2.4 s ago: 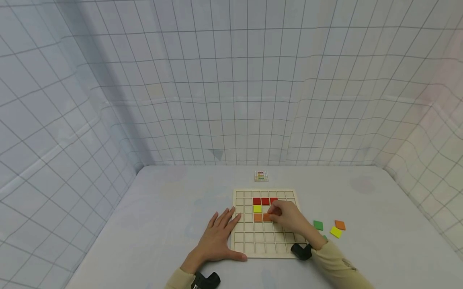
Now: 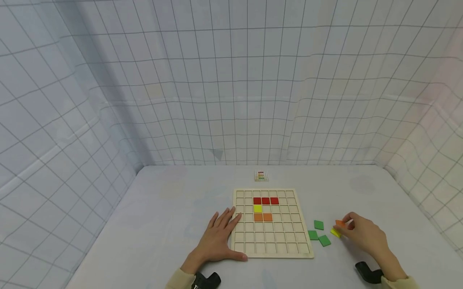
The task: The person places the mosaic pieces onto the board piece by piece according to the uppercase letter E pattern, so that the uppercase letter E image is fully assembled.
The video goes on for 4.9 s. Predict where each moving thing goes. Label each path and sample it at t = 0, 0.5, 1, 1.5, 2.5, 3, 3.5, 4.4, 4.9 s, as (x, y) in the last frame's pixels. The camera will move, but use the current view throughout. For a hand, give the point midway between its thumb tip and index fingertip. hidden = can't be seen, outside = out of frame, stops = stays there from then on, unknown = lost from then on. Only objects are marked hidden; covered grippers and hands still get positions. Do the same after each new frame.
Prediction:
orange square tile: (340, 224) (340, 221) (331, 215) (329, 213) (286, 213) (278, 216) stops
right hand: (330, 225) (330, 222) (322, 217) (319, 215) (278, 214) (271, 215) (270, 216) (292, 216) (317, 223)

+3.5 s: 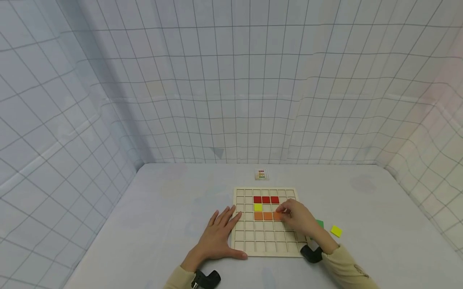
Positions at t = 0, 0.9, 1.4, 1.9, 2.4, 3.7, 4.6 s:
yellow square tile: (336, 231) hidden hidden (336, 228) (331, 224) (280, 219) (259, 226)
right hand: (271, 214) (292, 215) (317, 222) (326, 230) (322, 226) (273, 220) (254, 224)

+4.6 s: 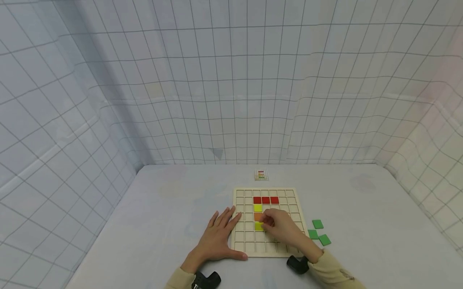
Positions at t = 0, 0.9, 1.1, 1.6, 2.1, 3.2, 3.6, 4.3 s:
right hand: (254, 225) (255, 229) (255, 231) (268, 232) (302, 225) (313, 223) (307, 222) (309, 219)

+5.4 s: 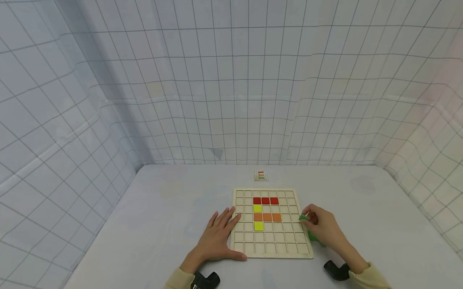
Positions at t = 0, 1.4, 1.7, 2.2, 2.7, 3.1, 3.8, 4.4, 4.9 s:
green square tile: (304, 218) (259, 237) stops
green square tile: (313, 237) (313, 237) (313, 237) (313, 237) (312, 236) (311, 236) (312, 232) (314, 229) (295, 228)
right hand: (294, 219) (254, 235) (254, 236) (256, 238) (273, 236) (299, 230) (303, 234) (305, 229) (286, 229)

